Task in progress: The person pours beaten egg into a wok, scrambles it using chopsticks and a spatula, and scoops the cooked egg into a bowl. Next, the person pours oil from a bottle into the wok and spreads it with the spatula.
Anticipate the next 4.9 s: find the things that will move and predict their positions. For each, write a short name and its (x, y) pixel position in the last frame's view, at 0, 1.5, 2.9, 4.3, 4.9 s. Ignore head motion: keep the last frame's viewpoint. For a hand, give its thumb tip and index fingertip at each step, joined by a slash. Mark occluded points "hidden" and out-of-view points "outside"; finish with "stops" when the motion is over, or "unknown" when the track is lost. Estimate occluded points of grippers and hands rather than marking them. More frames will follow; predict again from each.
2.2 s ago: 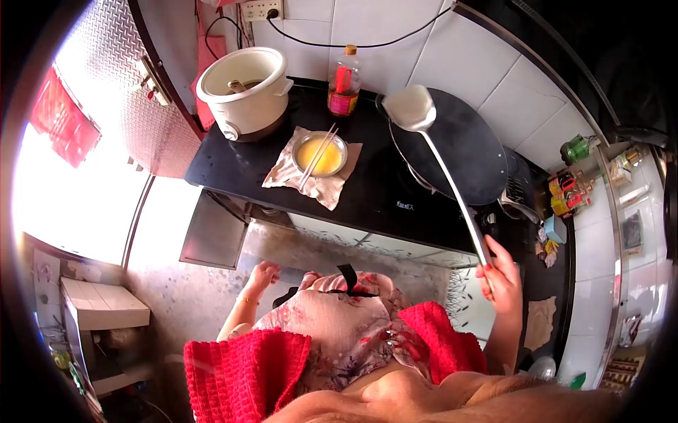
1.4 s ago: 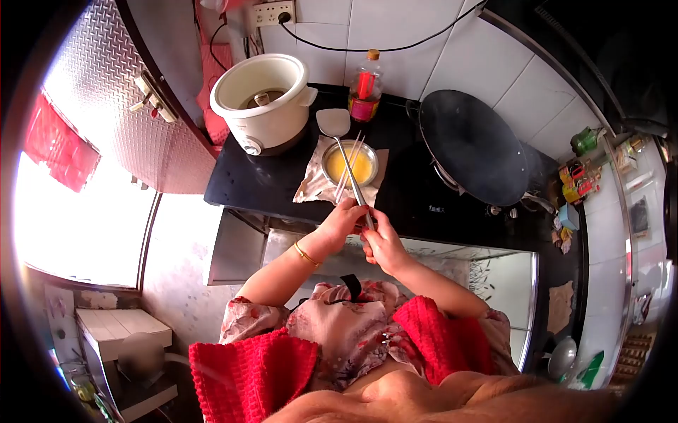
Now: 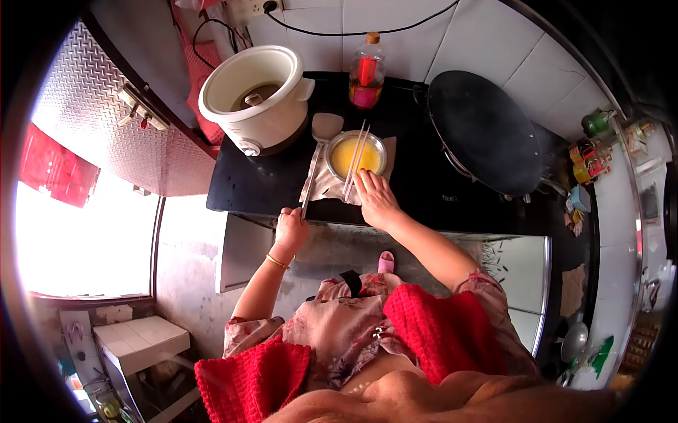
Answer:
small steel bowl: (355, 157) (361, 167) (368, 198) (465, 145) (484, 119)
pair of white chopsticks: (356, 160) (410, 171) (418, 223) (538, 176) (539, 141)
left hand: (302, 218)/(301, 212) (341, 181)/(339, 180) (344, 218)/(348, 208) (436, 156)/(444, 158) (469, 123)/(472, 126)
right hand: (366, 197)/(357, 173) (413, 164)/(408, 166) (429, 218)/(419, 215) (552, 172)/(541, 169) (545, 134)/(536, 136)

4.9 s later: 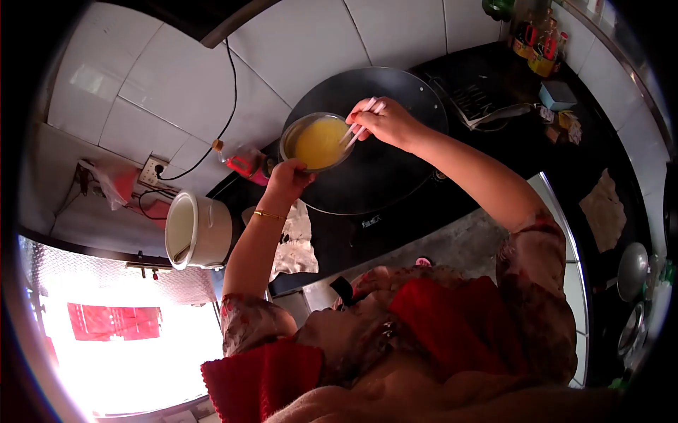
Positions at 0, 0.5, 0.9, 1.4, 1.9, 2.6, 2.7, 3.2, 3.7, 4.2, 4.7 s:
small steel bowl: (318, 142) (324, 139) (323, 131) (331, 110) (339, 102) (340, 102) (342, 100) (342, 94) (341, 91) (349, 94) (352, 95)
pair of white chopsticks: (360, 125) (366, 119) (367, 114) (375, 99) (384, 81) (365, 98) (366, 108) (370, 112) (375, 110) (379, 101) (385, 98)
left hand: (301, 163)/(309, 160) (309, 155)/(315, 155) (308, 147)/(314, 148) (312, 121)/(307, 114) (314, 114)/(302, 88) (315, 119)/(304, 91) (315, 117)/(307, 88) (313, 112)/(304, 82) (314, 111)/(305, 79) (318, 111)/(311, 80) (324, 117)/(309, 81)
right hand: (354, 115)/(351, 124) (359, 113)/(357, 120) (362, 104)/(357, 113) (369, 91)/(364, 96) (384, 68)/(378, 77) (366, 94)/(361, 98) (366, 103)/(361, 106) (373, 104)/(367, 107) (382, 102)/(377, 104) (384, 97)/(377, 99) (390, 93)/(381, 92)

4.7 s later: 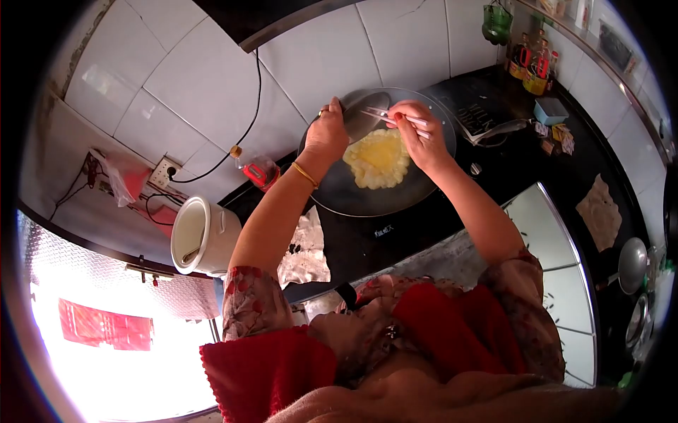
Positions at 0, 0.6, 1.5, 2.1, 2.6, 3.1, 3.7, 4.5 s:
small steel bowl: (363, 114) (368, 111) (357, 115) (355, 114) (353, 114) stops
pair of white chopsticks: (394, 119) (395, 128) (389, 170) (417, 124) (393, 129) (381, 135) (395, 129) (385, 153)
left hand: (339, 130)/(330, 98) (340, 125)/(335, 98) (332, 128)/(327, 106) (338, 133)/(324, 108) (333, 129)/(324, 108) (328, 132)/(315, 108) stops
right hand: (398, 116)/(392, 115) (398, 125)/(395, 125) (389, 168)/(384, 172) (419, 115)/(416, 117) (396, 120)/(391, 121) (384, 121)/(380, 124) (399, 111)/(396, 116) (386, 142)/(382, 147)

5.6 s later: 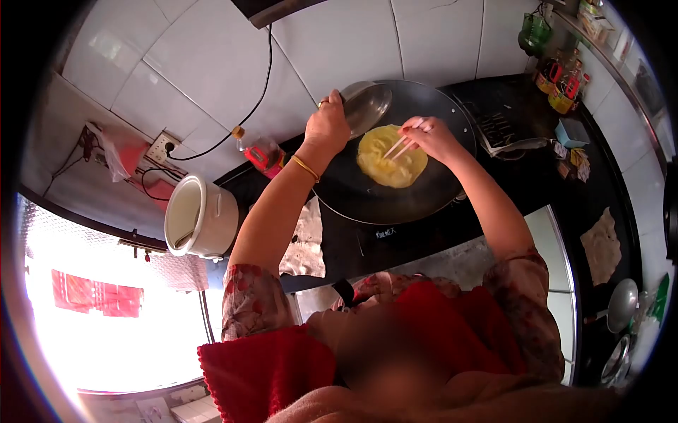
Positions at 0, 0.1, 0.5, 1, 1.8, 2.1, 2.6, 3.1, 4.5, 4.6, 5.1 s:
small steel bowl: (366, 107) (365, 105) (365, 108) (372, 108) (375, 115) (340, 124) (270, 200) (291, 230) stops
pair of white chopsticks: (405, 143) (403, 148) (417, 128) (416, 134) (410, 138) (430, 133) (440, 153) (447, 161) (398, 135) (405, 117) (394, 139)
left hand: (341, 118)/(333, 94) (341, 119)/(333, 95) (340, 119)/(332, 94) (350, 119)/(340, 97) (348, 124)/(341, 103) (319, 137)/(315, 133) (257, 227)/(259, 225) (287, 251)/(287, 242) (293, 329)/(295, 320) (296, 332)/(298, 325) (309, 335)/(310, 335)
right hand: (404, 130)/(401, 133) (403, 131)/(400, 136) (421, 117)/(415, 123) (423, 123)/(417, 126) (417, 129)/(411, 131) (436, 123)/(429, 124) (458, 141)/(450, 141) (462, 156)/(455, 153) (409, 113)/(405, 117) (413, 96)/(410, 100) (394, 125)/(393, 131)

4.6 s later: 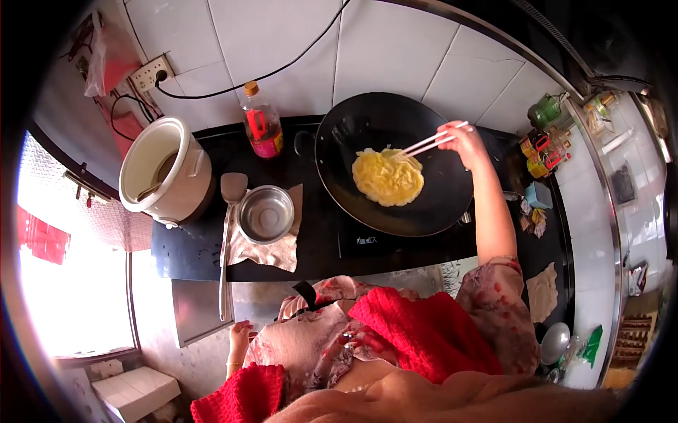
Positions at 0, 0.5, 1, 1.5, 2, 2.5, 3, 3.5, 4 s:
pair of white chopsticks: (430, 142) (421, 158) (430, 157) (425, 159) (427, 150) (414, 138) (425, 145) (376, 157) (258, 204)
left hand: (247, 327)/(249, 320) (252, 330)/(252, 329) (253, 329)/(253, 328) (252, 332)/(252, 333) (249, 337)/(249, 337) (242, 335)/(245, 335) (227, 333)/(229, 331) (193, 311)/(191, 307) (221, 293)/(212, 284)
right hand: (447, 127)/(441, 129) (427, 147)/(421, 151) (433, 155)/(427, 153) (435, 150)/(429, 150) (437, 141)/(433, 141) (426, 128)/(421, 129) (437, 144)/(429, 142) (388, 179)/(383, 172) (265, 242)/(256, 231)

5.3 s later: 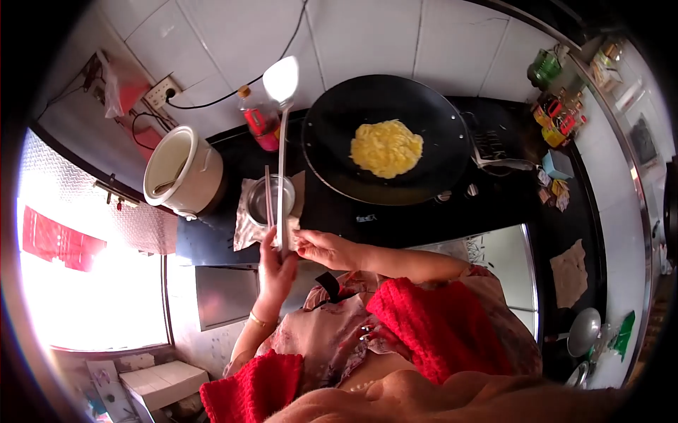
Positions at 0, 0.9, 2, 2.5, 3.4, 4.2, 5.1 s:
long metal spatula: (283, 148) (465, 171) (417, 145) (446, 180) (456, 179) (431, 160) (414, 146)
left hand: (293, 258)/(278, 231) (290, 305)/(289, 298) (286, 331)/(287, 332) (290, 337)/(289, 338) (291, 338)/(290, 338) (292, 337)/(290, 337) (295, 340)/(294, 342)
right hand: (301, 254)/(291, 234) (538, 219)/(524, 194) (457, 188)/(444, 164) (505, 221)/(489, 192) (518, 230)/(502, 199) (482, 200)/(467, 176) (461, 190)/(448, 167)

